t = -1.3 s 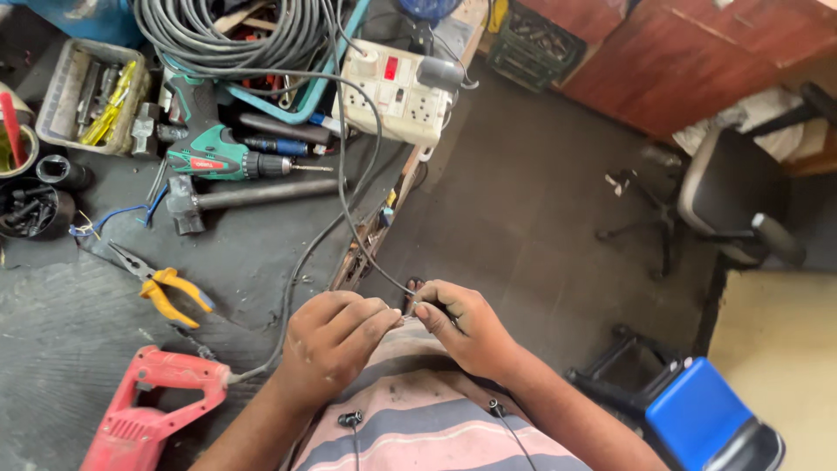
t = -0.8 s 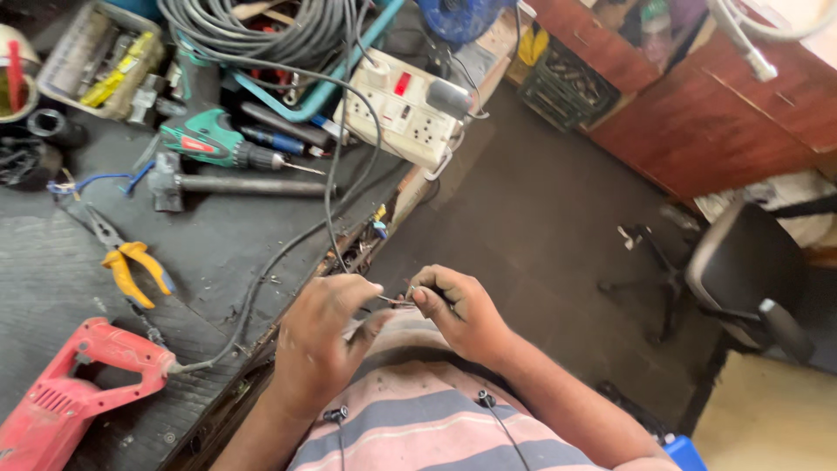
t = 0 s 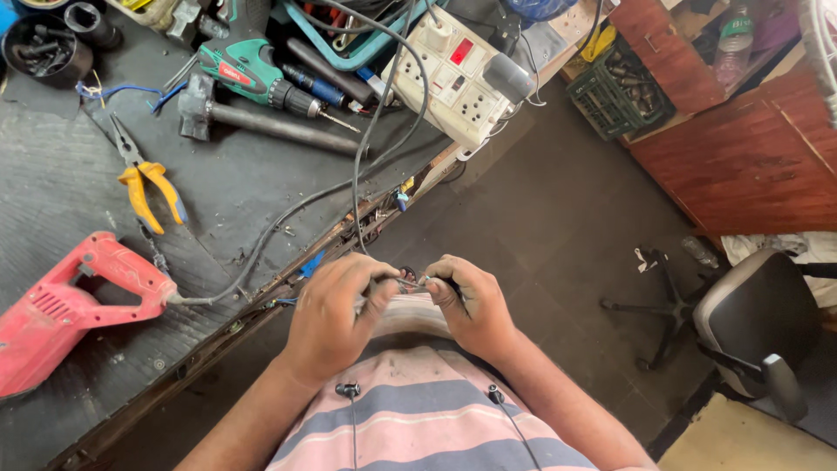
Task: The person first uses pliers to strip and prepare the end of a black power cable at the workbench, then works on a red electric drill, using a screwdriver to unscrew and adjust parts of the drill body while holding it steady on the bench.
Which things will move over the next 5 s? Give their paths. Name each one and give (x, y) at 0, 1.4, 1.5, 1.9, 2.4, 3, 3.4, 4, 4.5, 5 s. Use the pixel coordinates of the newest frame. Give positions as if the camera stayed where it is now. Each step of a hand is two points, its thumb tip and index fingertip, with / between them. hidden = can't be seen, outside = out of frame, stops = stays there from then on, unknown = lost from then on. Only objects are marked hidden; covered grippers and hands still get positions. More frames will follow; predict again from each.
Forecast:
black power cable: (425, 85) (419, 102) (421, 102) (423, 91) (425, 92) (427, 99) (428, 101) (425, 94) stops
left hand: (392, 288)/(385, 275) (396, 288)/(388, 272) (397, 292)/(393, 275) (391, 294)/(392, 277) (377, 307)/(390, 282) (380, 299)/(371, 275) (377, 301)/(364, 308) (360, 315)/(361, 301) (358, 302)/(345, 291) (378, 297)/(375, 284)
right hand: (428, 282)/(429, 280) (418, 276)/(421, 274) (418, 276)/(418, 274) (418, 272)/(415, 278) (410, 289)/(412, 299) (402, 307)/(403, 296) (399, 313)/(403, 300) (397, 312)/(395, 299) (396, 304)/(391, 292) (397, 306)/(396, 292)

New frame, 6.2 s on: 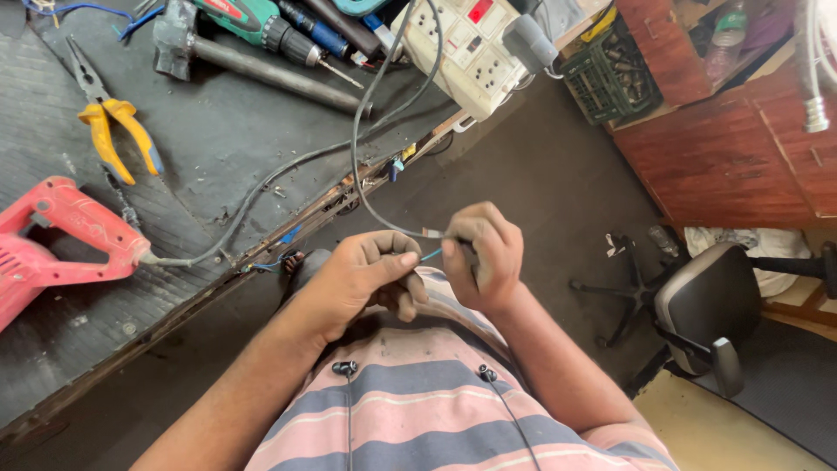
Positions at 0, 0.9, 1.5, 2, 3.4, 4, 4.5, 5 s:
red electric drill: (18, 262) (18, 262) (18, 262) (18, 262) (18, 262) (18, 262) (18, 262) (37, 270)
black power cable: (439, 39) (441, 38) (444, 39) (444, 41) (476, 7) (473, 7) stops
left hand: (408, 252)/(416, 259) (326, 275)/(330, 282) (332, 270)/(337, 275) (329, 269)/(335, 274) (75, 208)/(75, 208) (47, 223)/(72, 215) outside (153, 249)/(69, 237)
right hand: (439, 234)/(447, 229) (523, 86)/(536, 74) (518, 96)/(524, 83) (510, 81)/(504, 69) (485, 73)/(473, 67) (463, 74)/(451, 62) (472, 85)/(467, 74) (474, 95)/(473, 83)

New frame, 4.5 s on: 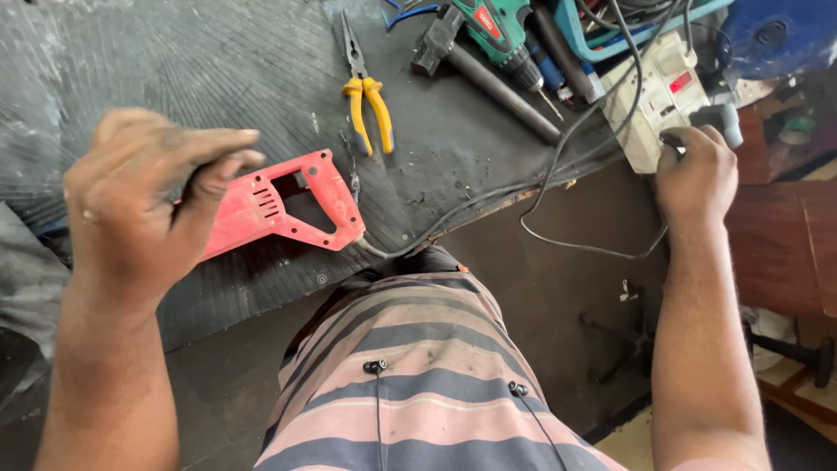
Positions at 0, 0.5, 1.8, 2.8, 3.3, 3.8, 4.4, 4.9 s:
red electric drill: (259, 205) (248, 206) (237, 202) (280, 237) (280, 237) (262, 221) (260, 178) (252, 189)
black power cable: (640, 76) (628, 69) (605, 76) (584, 86) stops
left hand: (240, 156)/(240, 144) (358, 215)/(304, 189) (357, 198)/(302, 183) (246, 426)/(245, 417) (239, 439)/(240, 431) (225, 273)/(202, 203) (256, 219)/(210, 164) (262, 221)/(204, 162)
right hand: (664, 146)/(662, 135) (649, 150)/(651, 140) outside (458, 366)/(468, 366) (450, 349)/(460, 339) (305, 270)/(352, 220) (328, 188)/(330, 135) (409, 149)/(408, 136)

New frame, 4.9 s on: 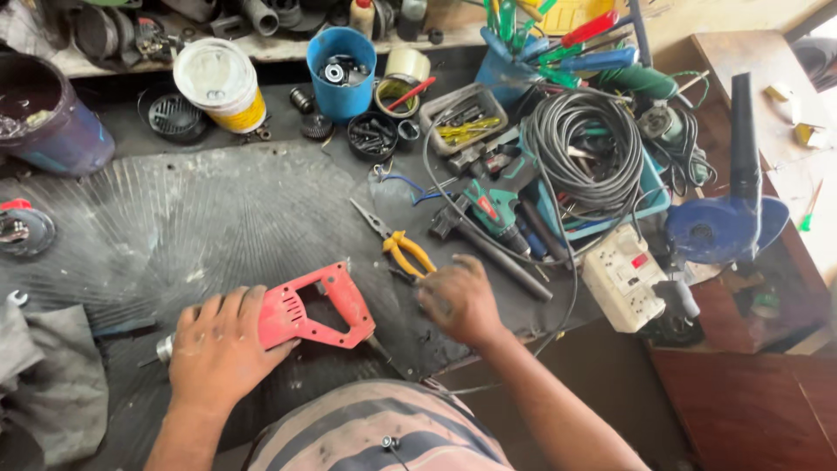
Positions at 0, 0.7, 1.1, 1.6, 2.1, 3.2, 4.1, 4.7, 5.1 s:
black power cable: (572, 262) (559, 224) (579, 289) stops
green-handled screwdriver: hidden hidden hidden (566, 80) (580, 136) (372, 370) (369, 354) (376, 350) hidden
left hand: (287, 344)/(257, 288) (295, 343)/(281, 273) (295, 343)/(282, 273) (295, 344)/(281, 275) (310, 347)/(295, 273) (318, 349)/(310, 311) (318, 346)/(306, 312) (310, 335)/(331, 318) (325, 340)/(338, 306)
right hand: (421, 292)/(422, 282) (565, 64)/(573, 54) (512, 86)/(510, 59) (566, 86)/(569, 56) (591, 131)/(606, 102) (379, 379)/(385, 385) (380, 361)/(379, 348) (381, 355)/(364, 356) (361, 354)/(358, 363)

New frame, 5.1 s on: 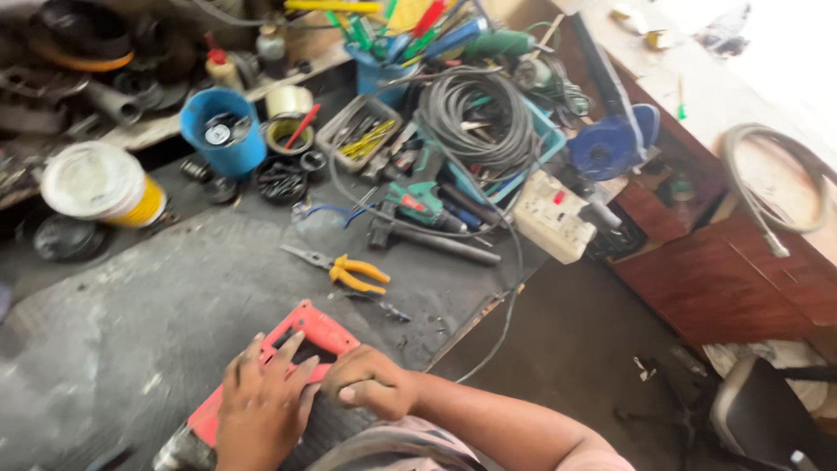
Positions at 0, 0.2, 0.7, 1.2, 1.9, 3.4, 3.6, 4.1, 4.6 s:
left hand: (309, 386)/(309, 350) (312, 376)/(293, 331) (352, 406)/(371, 381) (353, 396)/(351, 370) (354, 389)/(354, 362) (348, 388)/(375, 353) (359, 383)/(360, 353) (339, 380)/(337, 362) (339, 374)/(343, 360)
right hand: (343, 384)/(345, 394) (345, 388)/(346, 397) (342, 400)/(331, 383) (357, 388)/(342, 369) stops

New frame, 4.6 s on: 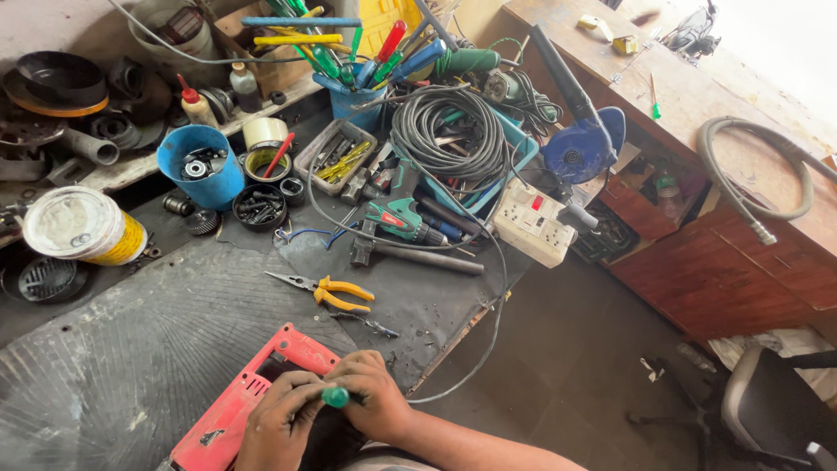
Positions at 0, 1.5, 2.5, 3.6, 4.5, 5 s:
green-handled screwdriver: (333, 396) (301, 381) (297, 398) hidden (287, 425) (294, 413)
left hand: (327, 396)/(330, 382) (308, 394)/(302, 384) (275, 413)/(295, 382) (283, 415)/(292, 388) (300, 420)/(290, 397) (311, 421)/(303, 380)
right hand: (333, 399)/(328, 389) (344, 380)/(329, 373) (321, 376)/(308, 370) (294, 421)/(300, 429) (290, 424)/(289, 402) (295, 417)/(294, 387)

